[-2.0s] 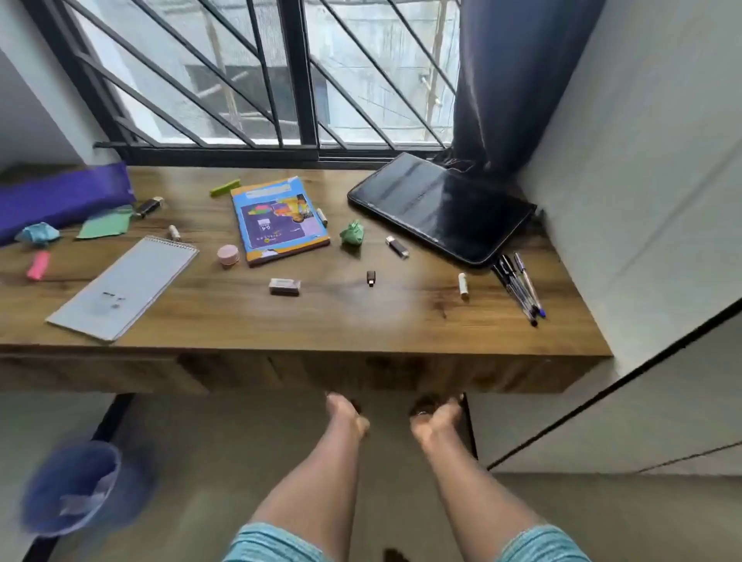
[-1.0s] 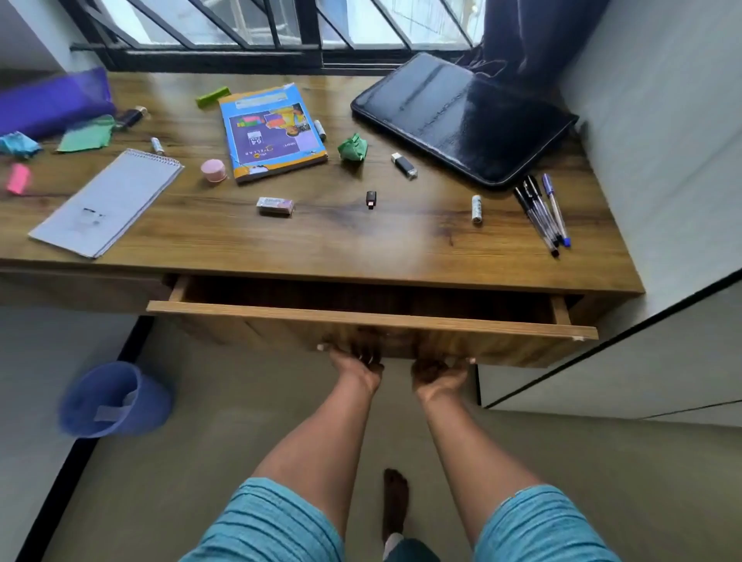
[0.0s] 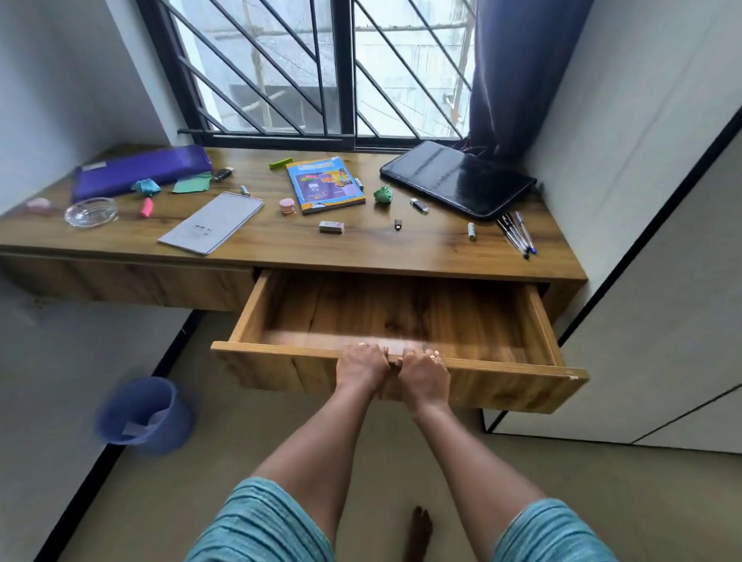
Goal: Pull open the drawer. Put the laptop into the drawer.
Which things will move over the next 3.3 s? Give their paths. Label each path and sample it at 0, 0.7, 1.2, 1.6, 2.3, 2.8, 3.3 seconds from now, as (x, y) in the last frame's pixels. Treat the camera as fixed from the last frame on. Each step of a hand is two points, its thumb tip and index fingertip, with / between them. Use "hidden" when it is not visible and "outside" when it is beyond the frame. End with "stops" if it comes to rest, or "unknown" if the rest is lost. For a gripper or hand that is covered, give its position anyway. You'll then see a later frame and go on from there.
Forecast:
wooden desk drawer: (394, 338) (394, 399) (391, 434) (409, 377) stops
left hand: (381, 346)/(372, 357) (375, 444)/(365, 452) (366, 488)/(359, 493) (387, 460)/(378, 470) (407, 233)/(407, 237) (443, 198)/(448, 194) (451, 194)/(455, 188)
right hand: (411, 353)/(408, 354) (406, 447)/(405, 456) (400, 497)/(405, 499) (385, 466)/(389, 468) (462, 228)/(470, 230) (460, 211)/(472, 199) (484, 176)/(480, 172)

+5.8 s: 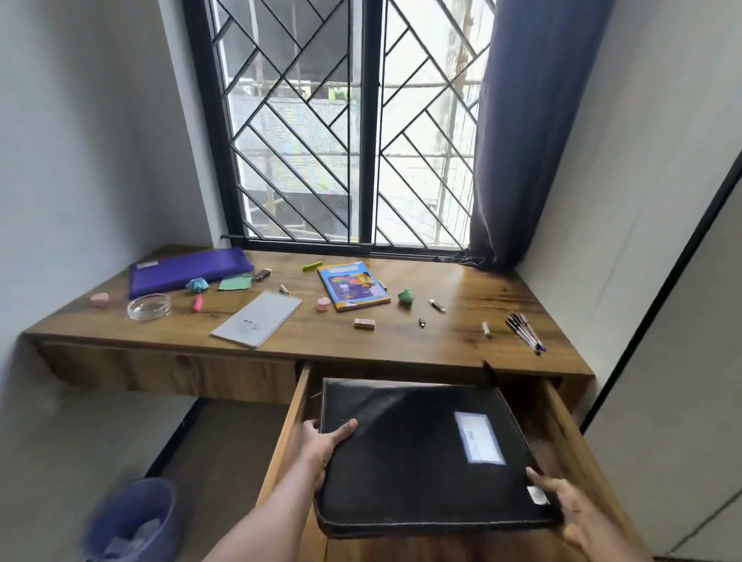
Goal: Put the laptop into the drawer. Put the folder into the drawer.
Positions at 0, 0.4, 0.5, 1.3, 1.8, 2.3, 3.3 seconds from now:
black laptop case: (427, 455) (411, 456) (407, 450) (394, 436) (386, 436) (385, 418) (385, 418)
left hand: (362, 422)/(330, 427) (328, 418)/(324, 429) (333, 417)/(324, 427) (329, 416)/(311, 397) (355, 469)/(349, 424) (347, 431)/(346, 417) (104, 368)/(121, 352)

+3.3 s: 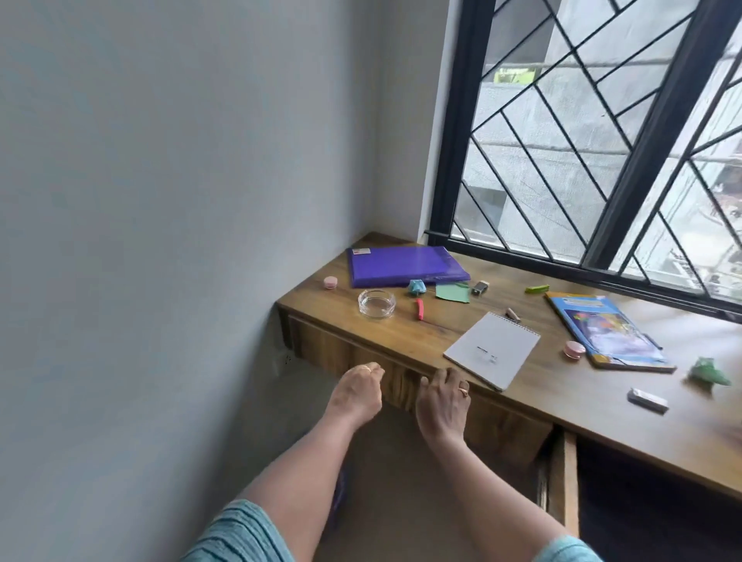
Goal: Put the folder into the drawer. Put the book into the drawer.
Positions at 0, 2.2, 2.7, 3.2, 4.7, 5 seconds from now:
purple plastic folder: (406, 265) (433, 208) (514, 323) (661, 532) outside outside
left hand: (371, 378)/(380, 361) (357, 231)/(361, 219) unknown
right hand: (429, 378)/(437, 374) (504, 230)/(509, 223) unknown

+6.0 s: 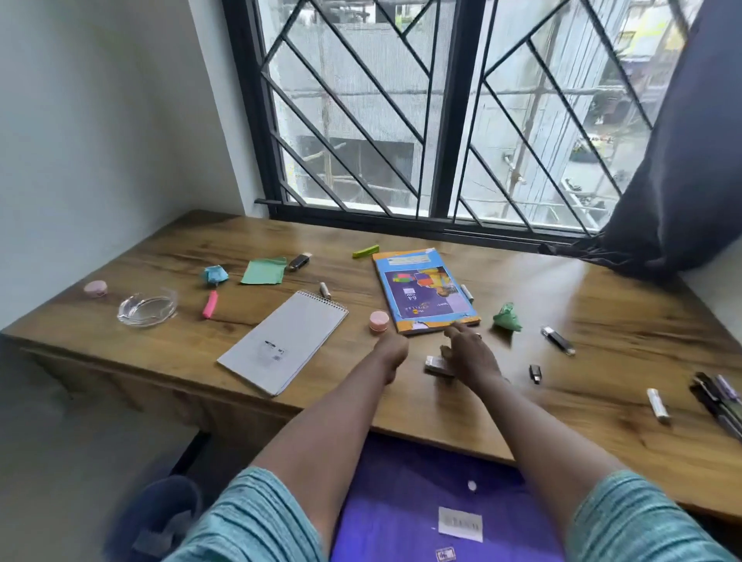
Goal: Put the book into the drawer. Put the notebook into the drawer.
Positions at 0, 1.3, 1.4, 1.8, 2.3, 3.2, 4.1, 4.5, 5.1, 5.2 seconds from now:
colorful book with orange edges: (424, 290) (478, 241) (500, 247) (541, 396) outside outside outside outside stops
left hand: (399, 348)/(398, 345) (419, 269)/(418, 276) (413, 277)/(409, 281) (422, 357)/(393, 371) outside outside outside outside (265, 421)/(267, 397) (245, 393)/(230, 369)
right hand: (446, 344)/(448, 334) (515, 270)/(512, 270) (548, 283)/(550, 276) (654, 450)/(646, 432) outside outside outside outside (312, 441)/(333, 409) (281, 419)/(300, 385)

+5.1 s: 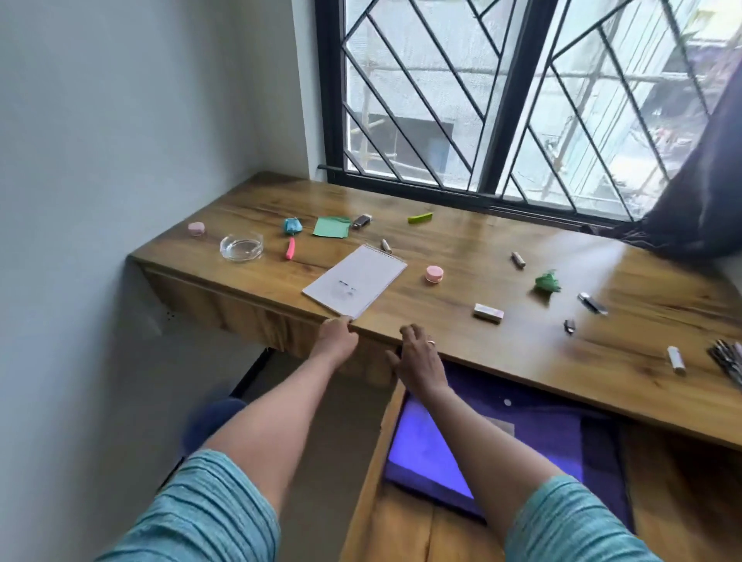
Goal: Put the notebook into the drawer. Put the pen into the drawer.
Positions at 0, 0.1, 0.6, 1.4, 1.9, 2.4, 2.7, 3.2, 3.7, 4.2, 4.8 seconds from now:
spiral notebook, black front and white back: (355, 282) (355, 282) (357, 284) (384, 270) (465, 347) (595, 414) (671, 492) (692, 535) (686, 513) (698, 523) (698, 523)
bunch of ballpoint pens: (728, 360) (728, 360) (728, 360) (728, 360) (728, 360) (728, 360) (728, 360) (728, 360) (728, 360) (728, 360) (740, 375)
left hand: (351, 333)/(349, 319) (331, 314)/(317, 296) (322, 287)/(306, 287) (362, 296)/(369, 302) (437, 352)/(442, 335) (569, 410)/(560, 375) (641, 497)/(651, 471) (668, 538)/(655, 531) (675, 552)/(638, 486) (723, 475)/(715, 471) outside/(739, 381)
right hand: (388, 350)/(402, 331) (361, 335)/(374, 313) (325, 338)/(347, 307) (394, 275)/(400, 263) (519, 362)/(533, 350) (638, 462)/(640, 430) (707, 557)/(710, 526) outside outside outside outside

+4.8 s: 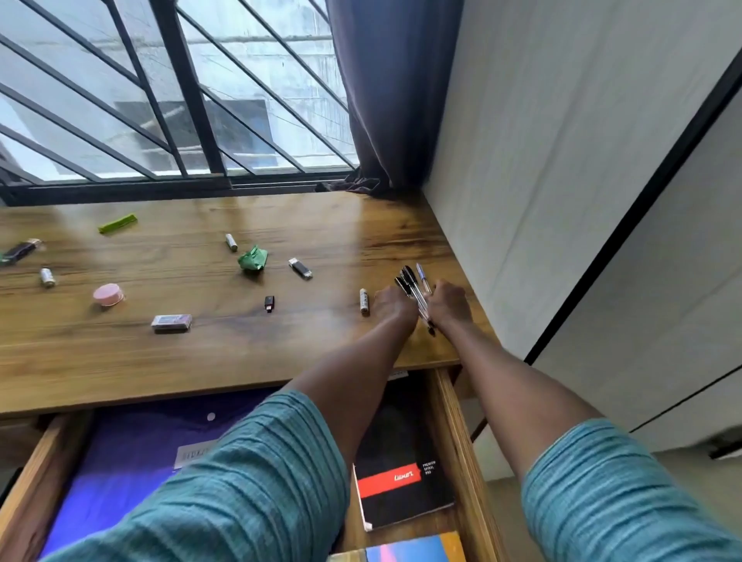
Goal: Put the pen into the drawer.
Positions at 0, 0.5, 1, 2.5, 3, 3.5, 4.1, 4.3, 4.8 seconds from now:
bunch of ballpoint pens: (416, 294) (418, 297) (420, 319) hidden hidden outside outside outside outside
left hand: (411, 298)/(401, 304) (412, 301)/(404, 297) (412, 325)/(405, 322) unknown
right hand: (428, 292)/(436, 292) (437, 289)/(435, 289) (423, 330)/(425, 332) unknown

